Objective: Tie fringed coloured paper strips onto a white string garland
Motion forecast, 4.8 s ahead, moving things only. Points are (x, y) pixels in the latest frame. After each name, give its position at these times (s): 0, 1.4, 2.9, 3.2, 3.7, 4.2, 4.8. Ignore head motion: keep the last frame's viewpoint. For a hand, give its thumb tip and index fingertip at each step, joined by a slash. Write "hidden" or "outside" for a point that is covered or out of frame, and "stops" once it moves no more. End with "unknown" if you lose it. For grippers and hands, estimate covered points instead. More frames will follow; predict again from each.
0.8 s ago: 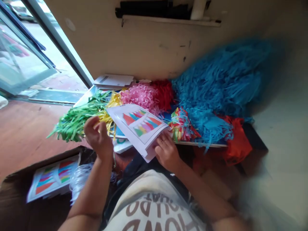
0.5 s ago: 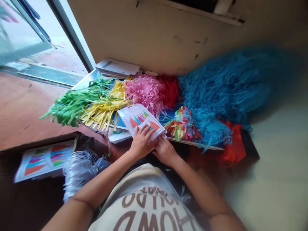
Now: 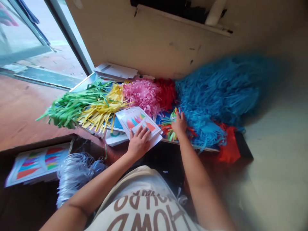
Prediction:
white packet with colourful garland picture: (139, 124) (147, 123) (152, 154) (162, 163) (163, 172) (154, 154) (166, 151)
multicoloured fringed garland bundle: (174, 127) (166, 152) hidden hidden hidden hidden hidden
left hand: (148, 140)/(151, 131) (158, 138)/(160, 130) (137, 136)/(137, 131) (146, 146)/(146, 135) (144, 154)/(147, 146) (134, 148)/(137, 141) (158, 161)/(162, 137)
right hand: (173, 119)/(177, 110) (160, 140)/(158, 134) unknown

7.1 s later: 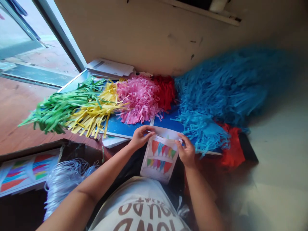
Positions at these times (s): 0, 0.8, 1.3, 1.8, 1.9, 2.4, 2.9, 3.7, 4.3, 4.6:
white packet with colourful garland picture: (161, 155) (159, 154) (160, 154) (157, 158) (158, 159) (157, 163) (159, 158) (161, 150) stops
left hand: (155, 133)/(154, 129) (159, 130)/(159, 129) (154, 129)/(156, 129) (156, 136)/(153, 137) (154, 139)/(153, 139) (156, 146)/(157, 142) (157, 137)/(162, 134) (158, 125)/(159, 127) stops
right hand: (177, 141)/(178, 134) (171, 136)/(172, 130) (172, 137)/(172, 131) (172, 143)/(171, 141) (173, 144)/(172, 143) (172, 148)/(171, 143) (175, 139)/(170, 135) (173, 129)/(171, 129) stops

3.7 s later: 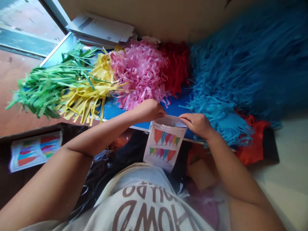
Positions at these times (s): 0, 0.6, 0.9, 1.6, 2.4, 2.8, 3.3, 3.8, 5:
white packet with colourful garland picture: (165, 142) (164, 144) (164, 144) (163, 146) (159, 167) (153, 170) (161, 164) (168, 164) (161, 163)
left hand: (162, 114)/(164, 116) (167, 113)/(164, 115) (164, 114)/(163, 117) (162, 119)/(161, 118) (161, 160)/(156, 141) (158, 160)/(157, 143) (161, 146)/(162, 136) (169, 149)/(174, 137) (167, 148)/(170, 134)
right hand: (181, 119)/(178, 119) (178, 118)/(178, 119) (180, 119)/(177, 119) (181, 123)/(179, 124) (173, 150)/(163, 142) (164, 150)/(157, 144) (176, 156)/(183, 142) (182, 159)/(183, 149) (170, 151)/(175, 150)

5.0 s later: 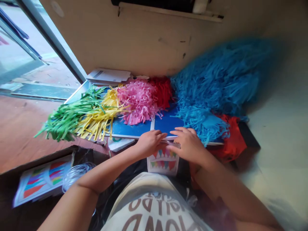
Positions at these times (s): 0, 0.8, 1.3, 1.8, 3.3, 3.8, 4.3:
white packet with colourful garland picture: (163, 158) (167, 156) (170, 155) (169, 158) (178, 154) stops
left hand: (166, 145)/(167, 135) (167, 145)/(170, 137) (169, 142)/(168, 137) (174, 147)/(177, 136) (181, 148)/(184, 144) (182, 150)/(184, 146) (177, 153)/(181, 148)
right hand: (168, 146)/(172, 145) (181, 147)/(180, 140) (184, 143)/(180, 141) (179, 145)/(179, 139) (183, 151)/(184, 142) (182, 153)/(183, 142) (185, 155)/(184, 148)

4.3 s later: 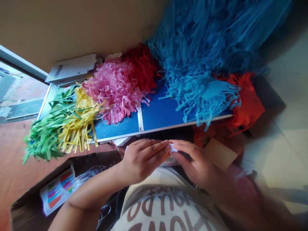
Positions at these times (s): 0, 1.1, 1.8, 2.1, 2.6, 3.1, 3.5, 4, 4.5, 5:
white packet with colourful garland picture: (169, 154) (159, 163) (156, 166) (163, 164) (177, 159) (169, 160) (189, 177) outside (156, 173) (153, 164)
brown cardboard piece: (220, 154) (220, 154) (220, 154) (220, 154) (220, 154) (220, 154) (220, 152) (225, 173) (165, 151) (159, 144)
left hand: (165, 155)/(169, 149) (153, 154)/(154, 152) (149, 162)/(147, 158) (154, 155)/(160, 149) (162, 156)/(176, 154) (146, 160)/(163, 161) (163, 175)/(192, 189) (194, 219)/(218, 224) (149, 169)/(160, 167) (147, 159)/(158, 157)
right hand: (177, 153)/(173, 147) (170, 151)/(168, 146) (166, 154)/(164, 149) (173, 156)/(170, 151) (186, 167)/(185, 143) (255, 178)/(252, 174) (232, 147)/(234, 146) (237, 167)/(231, 161) (167, 147)/(164, 137) (169, 136)/(165, 137)

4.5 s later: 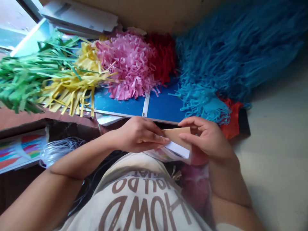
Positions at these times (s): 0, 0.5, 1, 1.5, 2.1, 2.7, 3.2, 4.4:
white packet with colourful garland picture: (168, 151) (167, 144) (159, 142) (159, 142) (162, 145) (162, 146) (164, 136) (169, 136)
brown cardboard piece: (178, 137) (177, 132) (174, 120) (167, 121) (167, 124) (169, 125) (166, 111) (164, 116)
left hand: (162, 147)/(173, 147) (162, 139)/(172, 140) (165, 131)/(171, 128) (155, 137)/(163, 131) (158, 140)/(165, 135) (157, 142)/(166, 137) (151, 137)/(162, 135) (154, 147)/(162, 143)
right hand: (179, 135)/(177, 126) (182, 126)/(178, 126) (176, 136)/(202, 112) (173, 137)/(200, 111) (175, 141)/(202, 114) (174, 142)/(201, 117) (212, 170)/(220, 144) (164, 142)/(170, 138)

